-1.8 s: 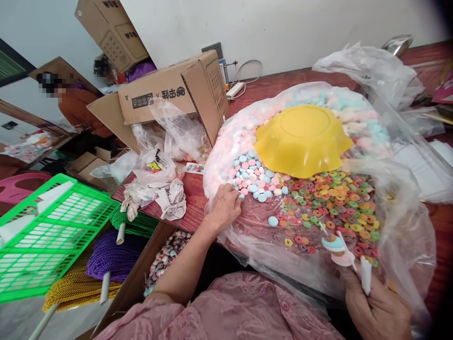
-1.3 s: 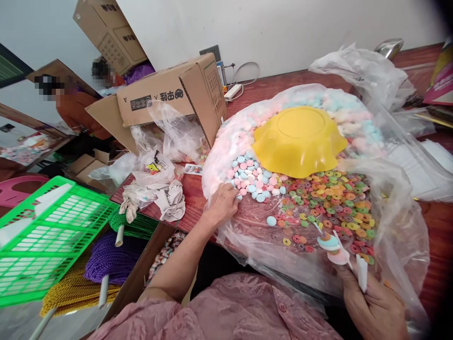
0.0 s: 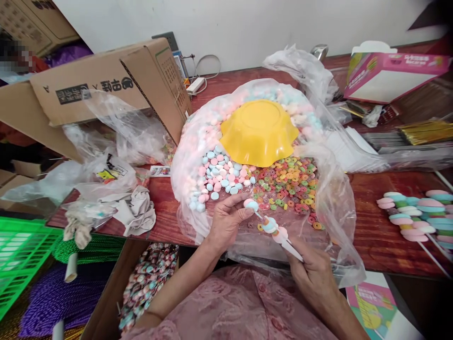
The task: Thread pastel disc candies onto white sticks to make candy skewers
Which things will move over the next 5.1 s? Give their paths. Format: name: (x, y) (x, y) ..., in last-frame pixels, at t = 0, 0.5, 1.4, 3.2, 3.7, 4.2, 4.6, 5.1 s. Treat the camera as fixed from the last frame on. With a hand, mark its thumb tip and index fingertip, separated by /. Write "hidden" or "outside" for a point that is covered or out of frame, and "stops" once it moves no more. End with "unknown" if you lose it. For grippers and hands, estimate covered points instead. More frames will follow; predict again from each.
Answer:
bundle of white sticks: (289, 247) (284, 250) (286, 249) hidden (332, 238) stops
pastel disc candy: (251, 204) (256, 210) (260, 210) hidden hidden hidden hidden hidden
white skewer stick: hidden hidden hidden hidden (314, 224) (306, 220) (300, 217) (299, 218)
left hand: (255, 211)/(247, 195) (255, 214)/(261, 209) (252, 210)/(257, 201) (256, 231)/(259, 232) (213, 197)/(218, 198) (245, 214)/(248, 219) (233, 217)/(242, 216) (236, 213)/(237, 212)

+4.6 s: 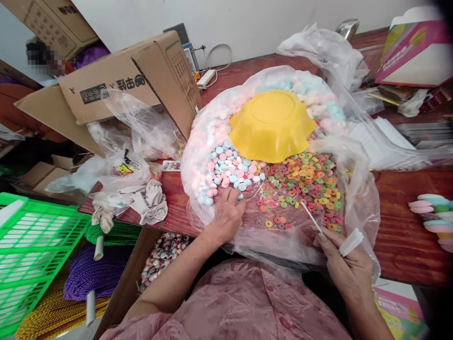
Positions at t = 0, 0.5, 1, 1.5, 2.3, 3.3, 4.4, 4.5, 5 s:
bundle of white sticks: (351, 243) (348, 242) (346, 241) (338, 240) (305, 252) (296, 258) (361, 243) (366, 242) (357, 249)
white skewer stick: (311, 217) (310, 218) (310, 217) (305, 218) (280, 222) (276, 228) (326, 215) (330, 214) (323, 218)
blue disc candy: hidden hidden hidden hidden (256, 200) (263, 203) (326, 212) (331, 213) (324, 218)
left hand: (240, 213)/(249, 213) (243, 210)/(244, 209) (242, 192)/(245, 194) (238, 196)/(240, 189) (260, 205)/(255, 194) (261, 211)/(270, 208) (262, 202)/(265, 203) (264, 200)/(265, 205) (272, 202)/(271, 203)
right hand: (318, 238)/(313, 231) (316, 238)/(311, 231) (316, 237)/(311, 230) (316, 236)/(307, 232) (307, 255)/(285, 232) (292, 252)/(273, 232) unknown

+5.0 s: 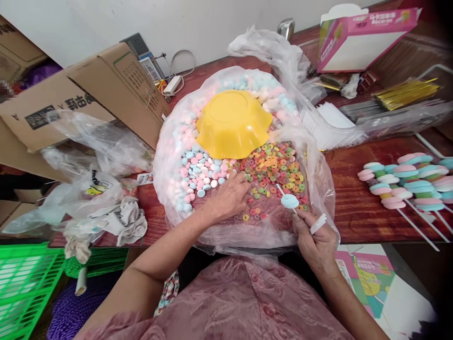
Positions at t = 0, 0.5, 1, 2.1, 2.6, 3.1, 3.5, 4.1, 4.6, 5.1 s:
bundle of white sticks: (318, 224) (315, 225) (303, 227) (268, 234) (291, 228) (278, 237) (272, 242) (276, 242) (281, 236) (282, 232)
white skewer stick: (289, 201) (287, 203) (281, 204) (261, 216) (267, 214) (262, 217) (260, 220) (260, 218) (263, 218) (264, 214)
blue disc candy: (290, 201) (287, 202) (281, 203) (261, 215) (267, 213) (262, 217) (260, 219) (260, 218) (261, 214) (265, 215)
red ring candy: hidden hidden hidden (240, 206) (240, 208) (243, 207) (240, 209) (248, 207) (254, 212) hidden
left hand: (245, 195)/(245, 197) (253, 208)/(250, 214) (252, 208)/(253, 204) (244, 213)/(243, 209) (240, 211)/(239, 203) (243, 210)/(243, 207) (240, 213)/(236, 207) (247, 210)/(249, 205) (254, 212)/(251, 200) (269, 224)/(269, 211)
right hand: (294, 219)/(287, 211) (293, 219)/(286, 212) (293, 226)/(283, 214) (288, 241)/(268, 224) (278, 231)/(267, 226) (289, 242)/(267, 226) (287, 244)/(266, 227) (281, 240)/(261, 226) (278, 236)/(263, 226) (277, 234)/(263, 225)

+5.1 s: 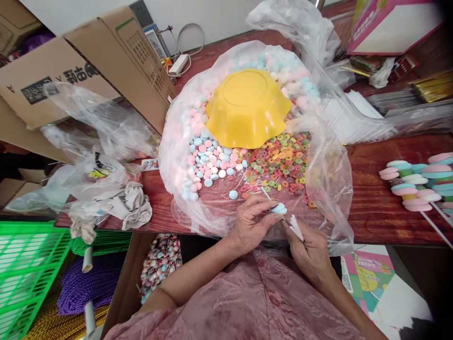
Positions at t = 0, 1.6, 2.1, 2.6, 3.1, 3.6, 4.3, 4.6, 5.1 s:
bundle of white sticks: (296, 228) hidden (281, 235) (275, 241) (275, 243) (274, 234) (346, 208) (353, 211) (331, 220)
white skewer stick: (278, 208) hidden (264, 210) (262, 212) (260, 209) (260, 206) (313, 192) (317, 192) (302, 198)
blue disc candy: (280, 209) hidden (271, 215) (269, 217) (264, 216) (266, 212) (315, 198) (318, 199) (306, 204)
red ring candy: hidden hidden (263, 210) (261, 212) (259, 209) (260, 206) (313, 190) (316, 192) (302, 198)
blue and white disc candy: hidden hidden (236, 195) (239, 196) (246, 194) (247, 191) (310, 183) (313, 183) (297, 191)
left hand: (285, 218)/(285, 205) (223, 182)/(230, 181) (242, 205)/(237, 191) (246, 204)/(239, 195) (249, 198)/(248, 191) (251, 197)/(253, 186) (276, 191)/(280, 189) (274, 189)/(280, 191) (271, 192)/(272, 190)

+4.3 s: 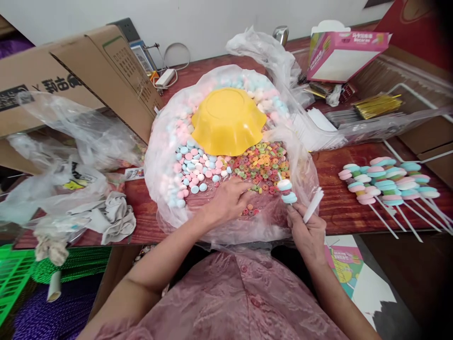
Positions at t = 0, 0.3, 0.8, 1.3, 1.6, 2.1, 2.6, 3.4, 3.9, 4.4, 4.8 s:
bundle of white sticks: (313, 205) (318, 207) (302, 216) (269, 233) (263, 236) (261, 235) (273, 236) (286, 215) (285, 216) (288, 219) (288, 219)
white skewer stick: (287, 193) (290, 193) (278, 199) (257, 209) (253, 211) (245, 211) (255, 217) (260, 208) stops
blue disc candy: (289, 198) (291, 199) (282, 204) (262, 213) (258, 215) (252, 215) (260, 220) (264, 213) stops
red ring candy: (287, 192) (289, 193) (278, 199) (257, 209) (253, 211) (247, 211) (253, 210) (261, 208) stops
blue and white disc candy: (285, 185) (286, 185) (274, 193) (252, 204) (247, 206) (241, 206) (255, 214) (258, 203) stops
green ring candy: hidden hidden hidden (236, 198) (229, 197) (231, 201) (246, 209) (253, 199) stops
left hand: (255, 194)/(260, 192) (255, 192)/(260, 194) (252, 195)/(254, 193) (239, 202)/(231, 198) (231, 200)/(225, 197) (231, 202)/(228, 194) (248, 214)/(251, 210) (191, 192)/(194, 193) (193, 190)/(197, 190) (211, 212)/(211, 216) (211, 214)/(211, 212)
right hand: (288, 210)/(283, 208) (291, 209)/(284, 213) (285, 215)/(279, 217) (277, 231)/(260, 216) (276, 235)/(257, 215) (266, 230)/(249, 217) (267, 232)/(253, 222) (264, 226)/(260, 218) (264, 227)/(260, 217) (264, 227)/(259, 222) (264, 228)/(259, 227)

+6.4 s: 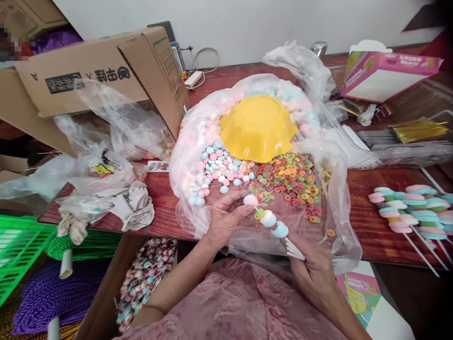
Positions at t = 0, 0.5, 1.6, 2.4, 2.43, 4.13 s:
bundle of white sticks: (294, 249) (293, 248) (279, 248) (275, 243) (274, 244) hidden
left hand: (253, 210)/(247, 194) (257, 210)/(251, 197) (250, 214)/(267, 208) (255, 204)/(260, 195) (256, 204)/(261, 196) (224, 194)/(225, 194)
right hand: (292, 248)/(275, 237) (294, 248)/(277, 238) (294, 251)/(271, 237) (293, 247)/(272, 227) (293, 247)/(272, 227) unknown

